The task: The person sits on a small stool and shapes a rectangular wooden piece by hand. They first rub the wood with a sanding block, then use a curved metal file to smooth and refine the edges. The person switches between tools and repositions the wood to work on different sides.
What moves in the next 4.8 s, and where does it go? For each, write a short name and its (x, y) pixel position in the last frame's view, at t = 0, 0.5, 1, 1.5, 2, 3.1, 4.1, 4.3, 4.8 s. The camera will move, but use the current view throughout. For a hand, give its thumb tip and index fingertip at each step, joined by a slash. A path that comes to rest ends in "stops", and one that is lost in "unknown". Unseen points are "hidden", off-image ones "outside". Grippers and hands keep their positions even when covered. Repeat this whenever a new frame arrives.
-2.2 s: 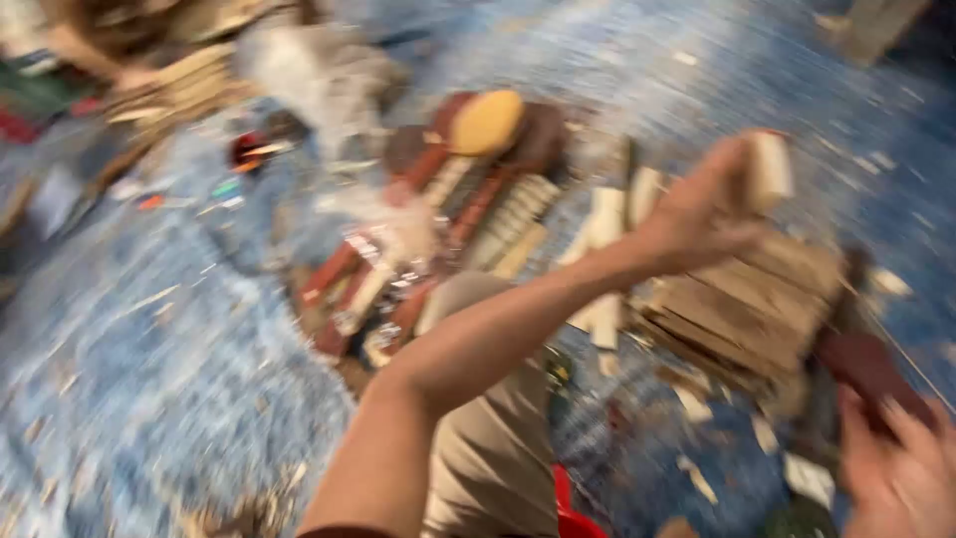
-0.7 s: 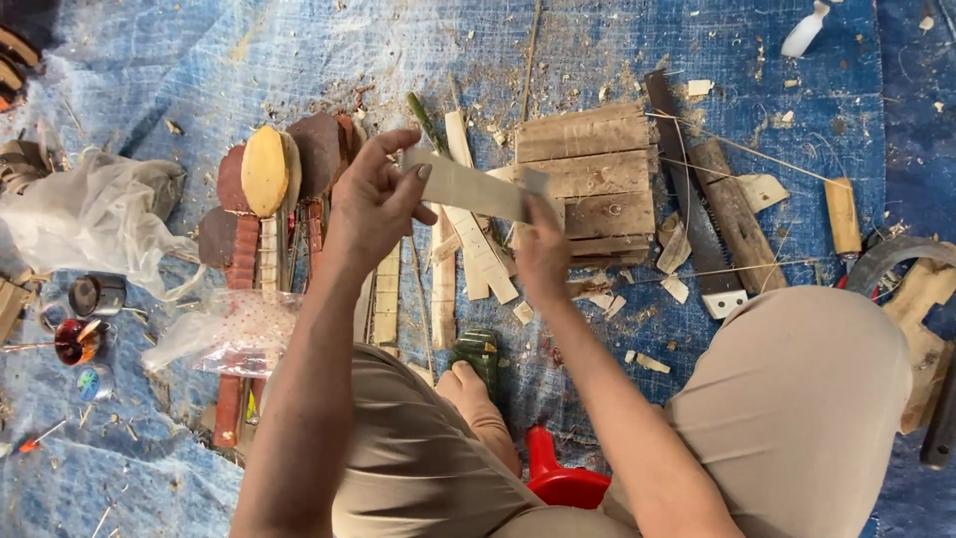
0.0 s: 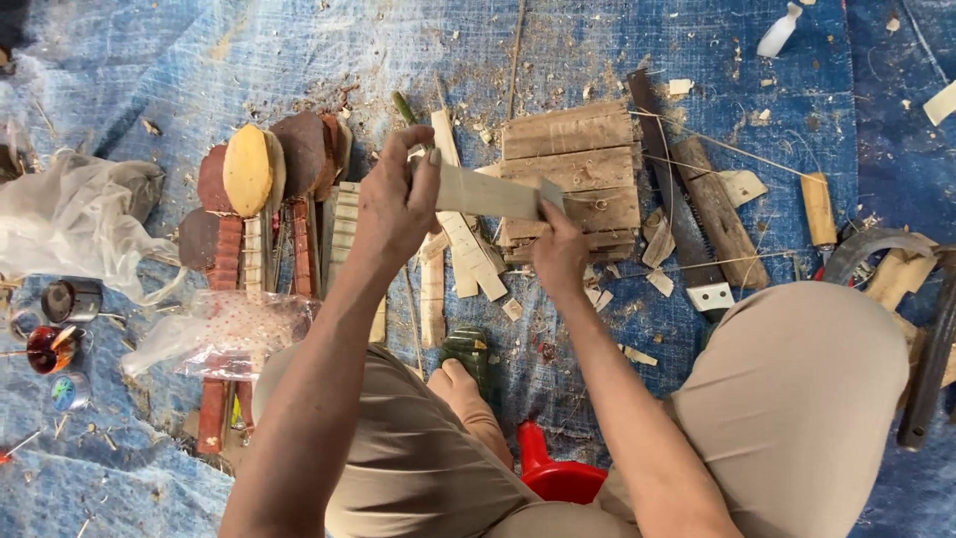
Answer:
pale rectangular wooden slat: (481, 191) (495, 186) (490, 185) (482, 185) (477, 167) (483, 188) (481, 186) (468, 176) (473, 180)
dark red sandpaper piece: (551, 196) (561, 201) (560, 205) (534, 185) (487, 147) (557, 199) (543, 197) (491, 155) (520, 182)
left hand: (436, 161)/(441, 142) (448, 133)/(468, 140) (430, 125)/(456, 125) (435, 133)/(461, 127) (445, 135)/(472, 113) (423, 134)/(467, 135) (425, 133)/(464, 138) (438, 133)/(478, 145) (430, 136)/(473, 148)
right hand: (549, 236)/(541, 199) (550, 235)/(545, 195) (545, 244)/(545, 205) (528, 229)/(513, 187) (488, 218)/(473, 180) (562, 214)/(565, 193) (542, 230)/(536, 196) (499, 219)/(487, 173) (522, 224)/(515, 181)

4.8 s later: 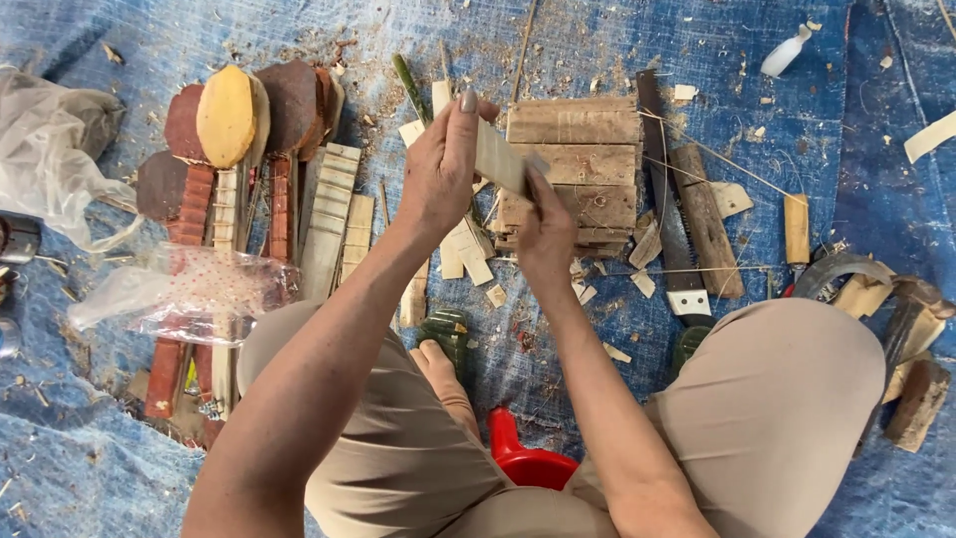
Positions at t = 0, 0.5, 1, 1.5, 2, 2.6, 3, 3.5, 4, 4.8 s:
dark red sandpaper piece: (535, 166) (552, 198) (558, 193) (537, 175) (515, 139) (518, 140) (529, 160) (536, 193) (542, 198) (561, 203)
left hand: (464, 103)/(500, 123) (464, 107)/(499, 124) (464, 107)/(499, 125) (447, 106)/(488, 118) (471, 103)/(503, 114) (474, 104)/(503, 109) (479, 101)/(510, 120) (472, 110)/(507, 122) (453, 104)/(492, 111) (476, 117)/(464, 116)
right hand: (530, 209)/(530, 164) (543, 226)/(550, 181) (548, 225)/(546, 185) (533, 210)/(528, 169) (504, 214)/(508, 162) (503, 207)/(507, 162) (518, 197)/(523, 155) (525, 198)/(528, 182) (535, 223)/(533, 195) (559, 222)/(565, 208)

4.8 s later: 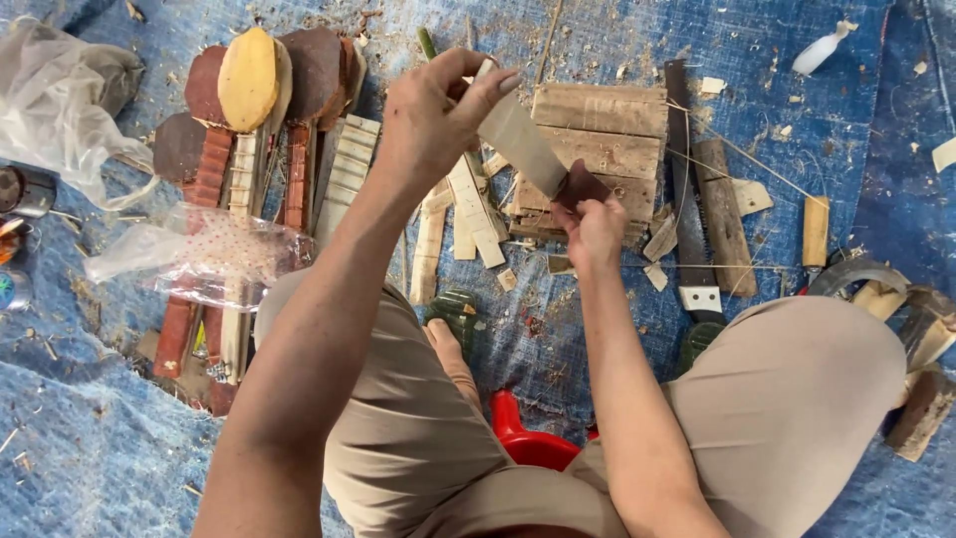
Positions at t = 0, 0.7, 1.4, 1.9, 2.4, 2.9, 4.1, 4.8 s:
pale rectangular wooden slat: (521, 139) (548, 139) (513, 133) (514, 132) (510, 121) (508, 115) (516, 114) (518, 132)
dark red sandpaper piece: (581, 187) (579, 174) (570, 164) (568, 164) (541, 138) (532, 118) (538, 118) (559, 157)
left hand: (510, 87)/(497, 86) (553, 153)/(559, 87) (491, 134)/(494, 60) (490, 135)/(492, 63) (508, 138)/(508, 67) (522, 141)/(527, 69) (523, 148)/(527, 64) (510, 145)/(508, 61)
right hand: (578, 206)/(585, 192) (568, 182)/(577, 160) (559, 197)/(570, 168) (566, 198)/(566, 167) (537, 189)/(546, 155) (520, 187)/(529, 144) (538, 156)/(538, 115) (558, 179)/(559, 155)

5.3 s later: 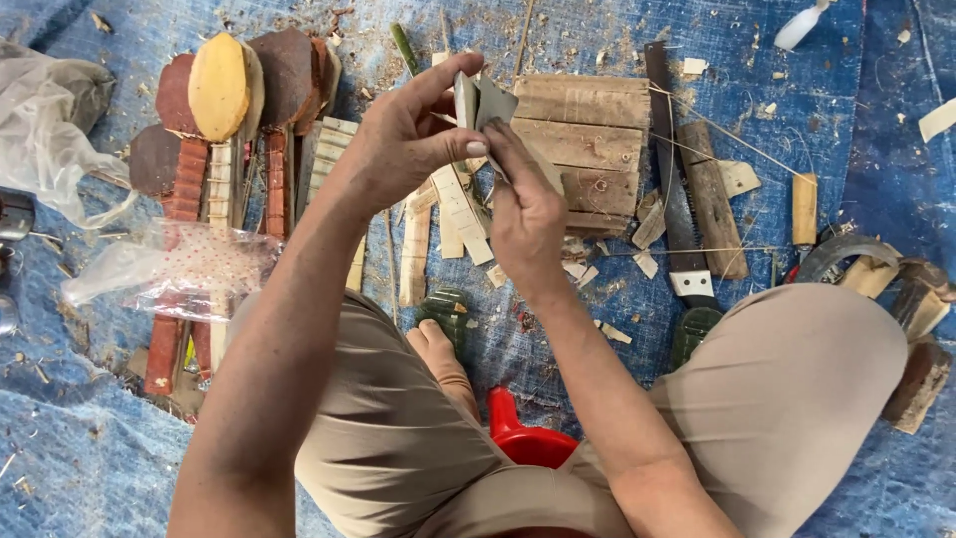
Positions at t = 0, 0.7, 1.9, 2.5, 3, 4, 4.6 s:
pale rectangular wooden slat: (471, 108) (481, 111) (485, 127) (481, 128) (491, 143) (484, 135) (502, 125)
dark red sandpaper piece: (494, 109) (512, 125) (523, 142) (510, 129) (538, 174) (525, 160) (531, 118)
left hand: (482, 141)/(477, 58) (488, 136)/(480, 54) (483, 144)/(465, 85) (487, 152)/(465, 86) (483, 156)/(461, 92) (479, 144)/(452, 82) (509, 154)/(486, 87)
right hand: (497, 177)/(489, 131) (511, 181)/(513, 144) (517, 188)/(513, 149) (516, 180)/(510, 142) (541, 197)/(543, 157) (528, 191)/(529, 152) (537, 182)/(537, 132)

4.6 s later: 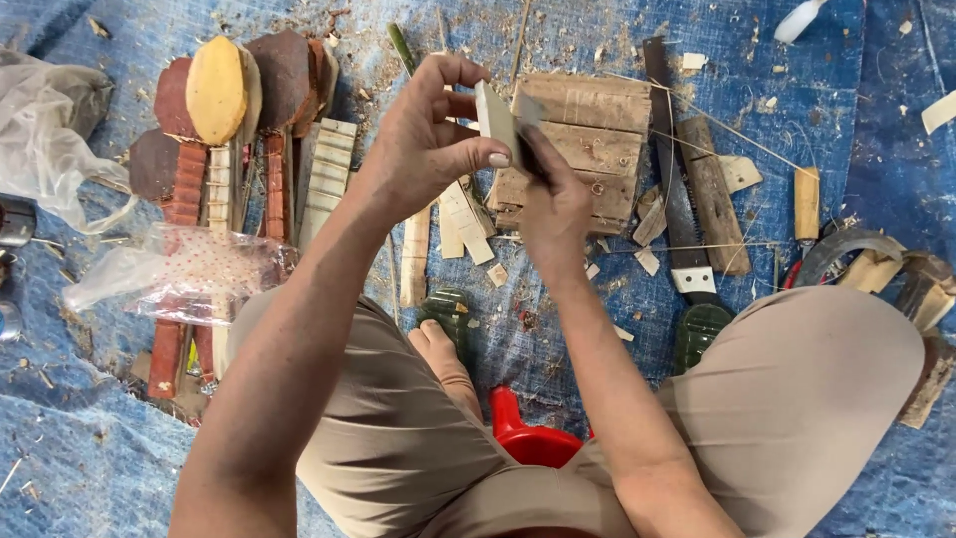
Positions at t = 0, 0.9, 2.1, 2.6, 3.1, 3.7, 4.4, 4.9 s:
pale rectangular wooden slat: (497, 123) (495, 127) (501, 119) (512, 134) (514, 132) (405, 132) (430, 125) (604, 83)
dark red sandpaper piece: (527, 115) (532, 130) (537, 142) (558, 184) (595, 151) (543, 202) (505, 296) (574, 240)
left hand: (505, 152)/(481, 85) (495, 144)/(477, 75) (499, 135)/(476, 71) (506, 141)/(486, 74) (517, 143)/(495, 75) outside outside (550, 173)/(547, 140)
right hand: (534, 179)/(534, 129) (525, 163)/(527, 136) (530, 194)/(541, 154) (556, 211)/(552, 174) (590, 179)/(592, 155) (576, 155)/(574, 164) (470, 256)/(466, 230) (570, 173)/(582, 147)

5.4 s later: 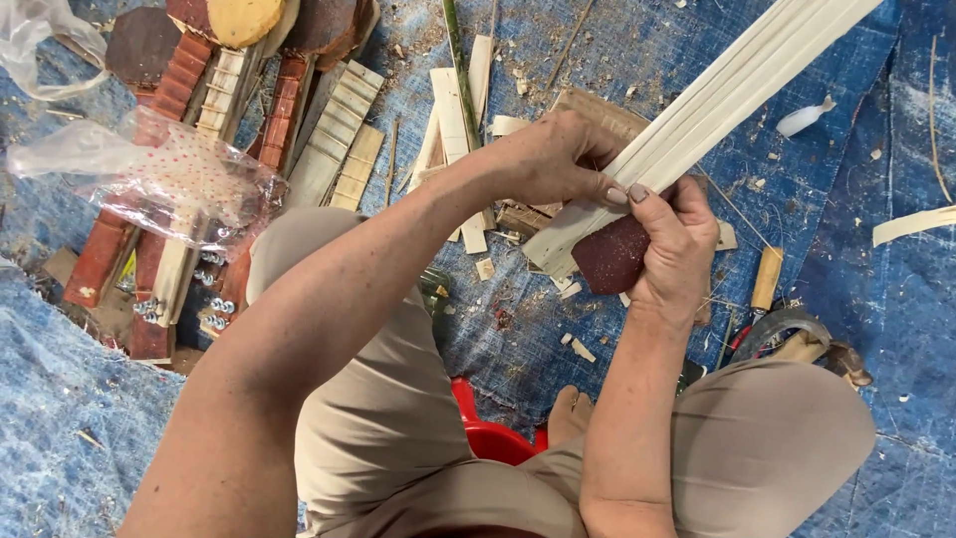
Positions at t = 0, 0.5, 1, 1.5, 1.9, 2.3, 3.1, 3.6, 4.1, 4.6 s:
pale rectangular wooden slat: (702, 112) (664, 111) (530, 76) (545, 77) (549, 79) (521, 93) (587, 107) (588, 109) (567, 118) (591, 130)
dark red sandpaper piece: (611, 256) (583, 261) (552, 277) (544, 279) (547, 281) (562, 270) (626, 232) (601, 154) (578, 191) (582, 175)
left hand: (630, 199)/(618, 190) (672, 158)/(656, 163) (565, 8)/(571, 19) (584, 33)/(600, 11) (594, 42)/(622, 18) outside (631, 87)/(639, 67) (591, 49)/(607, 51) (536, 31)/(557, 33) (575, 59)/(589, 56)
right hand: (630, 188)/(647, 177) (599, 187)/(619, 159) (553, 210)/(560, 188) (542, 218)/(551, 203) (542, 221)/(552, 209) (555, 212)/(563, 205) (677, 198)/(658, 213) (604, 177)/(616, 165) (590, 186)/(589, 193) (573, 184)/(579, 193)

